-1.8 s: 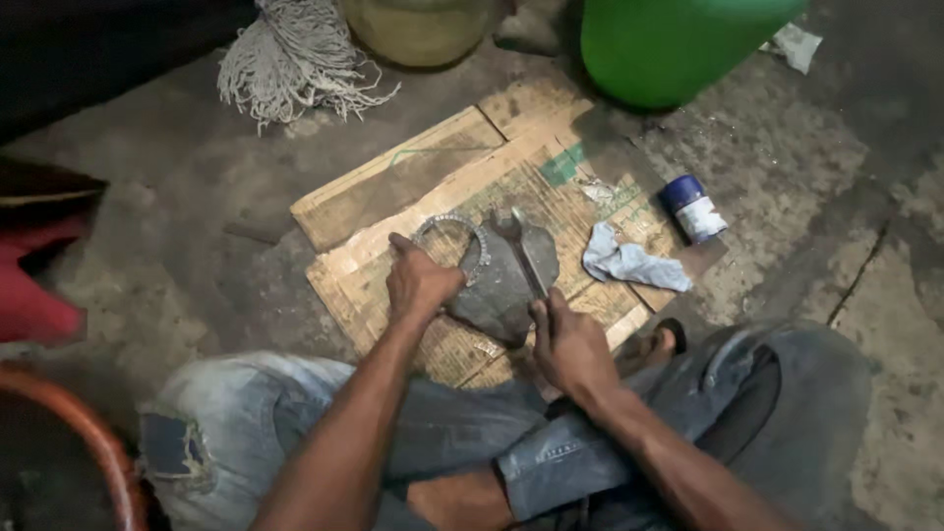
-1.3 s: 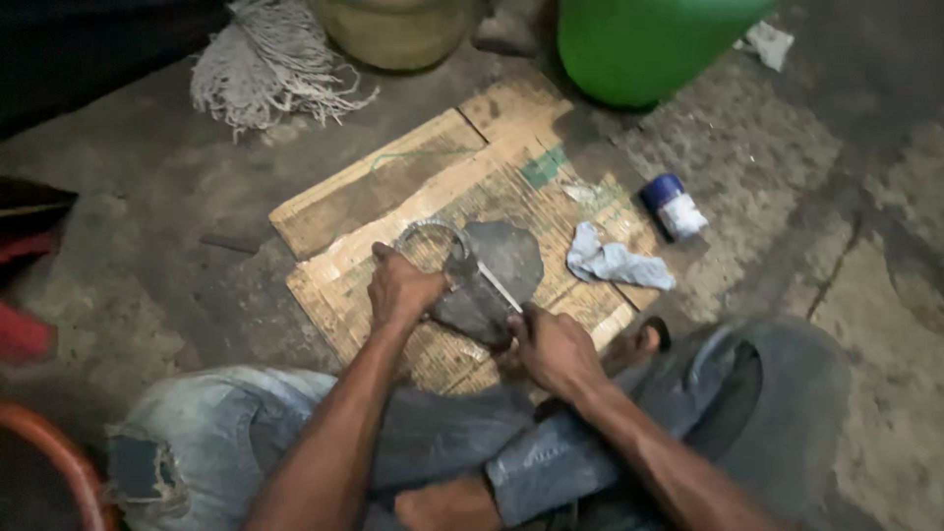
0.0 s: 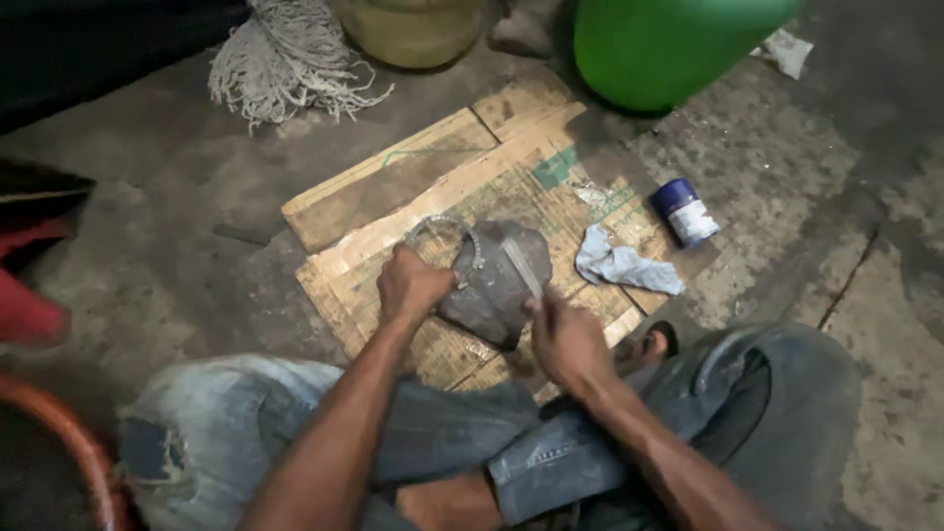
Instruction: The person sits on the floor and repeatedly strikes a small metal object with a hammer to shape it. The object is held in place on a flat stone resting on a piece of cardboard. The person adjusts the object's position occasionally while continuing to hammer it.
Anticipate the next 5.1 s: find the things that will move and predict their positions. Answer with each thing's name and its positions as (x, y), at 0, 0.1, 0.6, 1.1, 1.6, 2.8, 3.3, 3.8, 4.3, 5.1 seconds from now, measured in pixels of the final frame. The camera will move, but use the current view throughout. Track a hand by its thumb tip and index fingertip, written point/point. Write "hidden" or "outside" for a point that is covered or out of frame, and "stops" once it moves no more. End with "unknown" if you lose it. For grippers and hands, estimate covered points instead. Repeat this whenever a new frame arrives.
steel open-end wrench: (525, 274) (544, 249) (508, 292) (530, 271) (524, 276) (530, 261) (518, 285) (543, 249) (513, 293) (542, 257)
left hand: (453, 275)/(411, 257) (450, 276)/(413, 257) (448, 271)/(409, 255) (449, 270)/(404, 214) (447, 274)/(405, 218) stops
right hand: (532, 305)/(542, 295) (545, 296)/(546, 291) (524, 327)/(535, 329) (541, 304)/(550, 299) (536, 312)/(541, 300) (542, 295)/(548, 293) (531, 323)/(541, 314) (552, 294)/(553, 288) (529, 341)/(541, 322) (549, 299)/(556, 302)

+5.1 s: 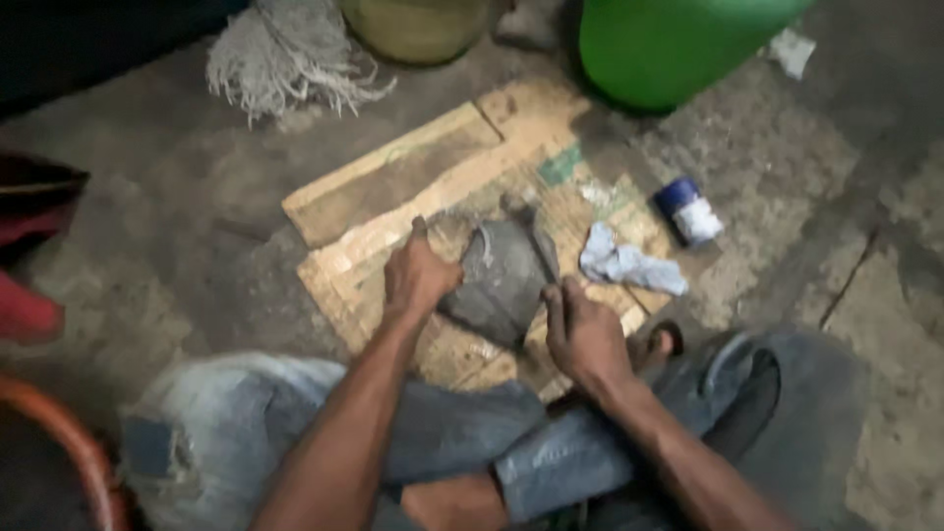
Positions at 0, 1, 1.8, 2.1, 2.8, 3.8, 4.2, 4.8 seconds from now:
steel open-end wrench: (544, 255) (538, 261) (517, 286) (535, 260) (540, 258) (544, 270) (519, 288) (518, 290)
left hand: (452, 271)/(411, 216) (450, 267)/(408, 218) (472, 294)/(427, 214) (479, 292)/(437, 219) (482, 291)/(429, 219) stops
right hand: (550, 297)/(557, 300) (543, 300)/(554, 301) (529, 334)/(542, 326) (543, 298)/(551, 297) (548, 298)/(552, 301) (553, 299)/(555, 297) (529, 336)/(548, 327) (531, 330)/(544, 326)

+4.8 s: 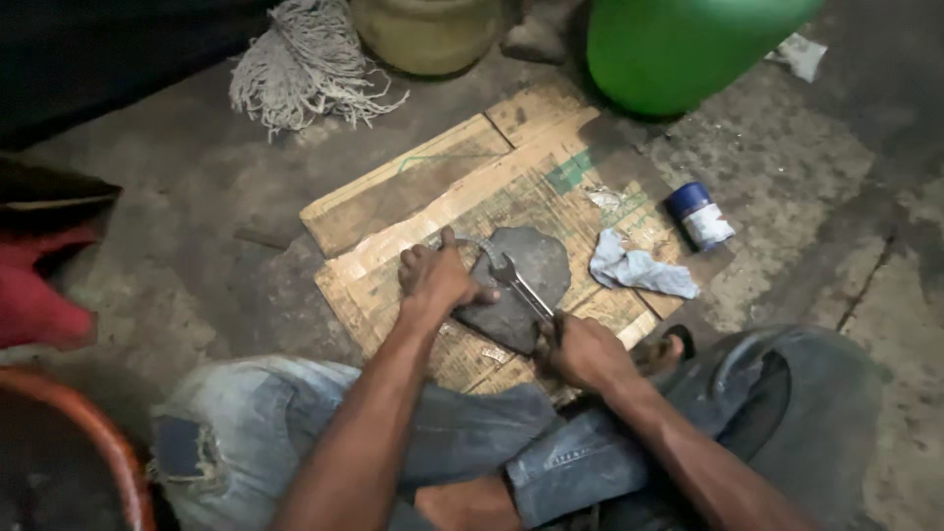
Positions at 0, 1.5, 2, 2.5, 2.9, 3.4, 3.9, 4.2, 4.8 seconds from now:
steel open-end wrench: (529, 296) (567, 253) (542, 277) (570, 257) (525, 293) (548, 259) (530, 273) (534, 268) (531, 285)
right hand: (543, 336)/(556, 332) (572, 289)/(574, 295) (558, 311)/(568, 309) (571, 295)/(573, 284) (548, 345)/(558, 325) (558, 295)/(570, 295) (565, 295)/(578, 295) (564, 286)/(576, 285) (578, 309)/(569, 294)

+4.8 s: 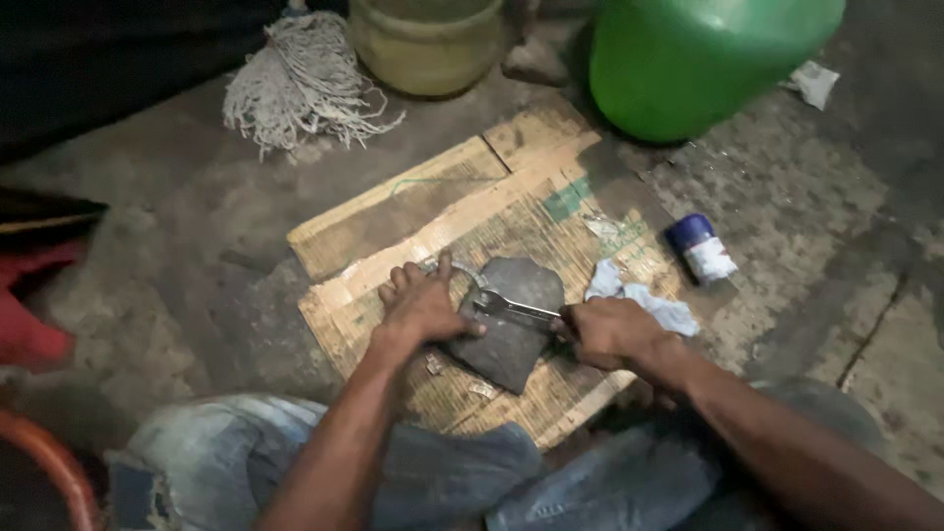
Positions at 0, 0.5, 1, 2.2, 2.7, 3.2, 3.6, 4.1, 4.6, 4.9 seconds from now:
steel open-end wrench: (527, 310) (547, 258) (527, 306) (536, 289) (547, 276) (525, 320) (524, 308) (523, 325) (551, 287) (547, 294)
left hand: (481, 336)/(442, 248) (486, 333)/(442, 248) (489, 332)/(441, 249) (491, 329)/(441, 248) (499, 328)/(436, 253) stops
right hand: (575, 338)/(566, 320) (566, 277)/(577, 295) (570, 336)/(573, 329) (554, 308)/(572, 316) (558, 307)/(577, 316) (538, 343)/(568, 353) (537, 335)/(551, 344) (534, 355)/(559, 355) (559, 318)/(572, 330) (556, 329)/(567, 338)

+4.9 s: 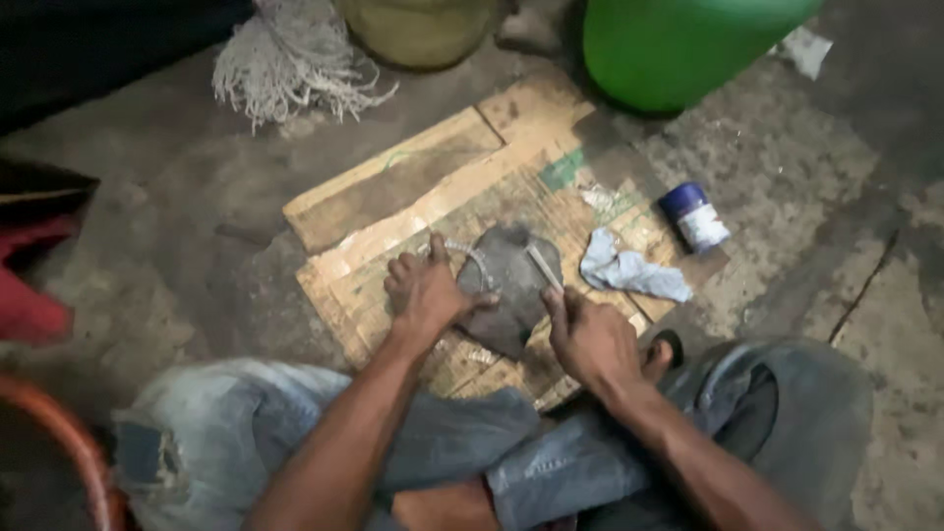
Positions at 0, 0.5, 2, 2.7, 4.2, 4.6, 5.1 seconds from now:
steel open-end wrench: (543, 267) (527, 291) (530, 286) (542, 275) (519, 306) (527, 296) (521, 308)
left hand: (494, 301)/(431, 234) (498, 302)/(429, 232) (497, 304)/(432, 231) (497, 302)/(433, 232) (489, 320)/(432, 230) stops
right hand: (552, 300)/(563, 310) (537, 316)/(556, 328) (541, 315)/(558, 323) (548, 300)/(566, 316) (533, 328)/(558, 338) (538, 317)/(561, 326) (533, 327)/(565, 337)

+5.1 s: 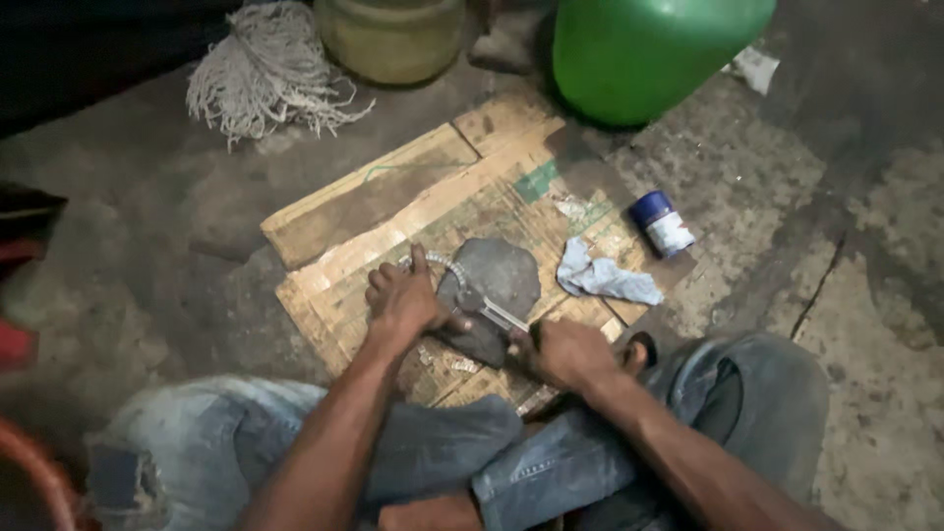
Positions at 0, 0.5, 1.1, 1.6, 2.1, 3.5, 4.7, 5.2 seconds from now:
steel open-end wrench: (501, 317) (515, 288) (515, 290) (507, 313) (507, 316) (522, 282) (508, 305) (515, 286)
right hand: (514, 335)/(545, 344) (522, 309)/(545, 329) (522, 311)/(546, 331) (519, 335)/(549, 345) (517, 328)/(549, 338) (532, 303)/(548, 321) (528, 329)/(535, 331) (533, 320)/(546, 326)

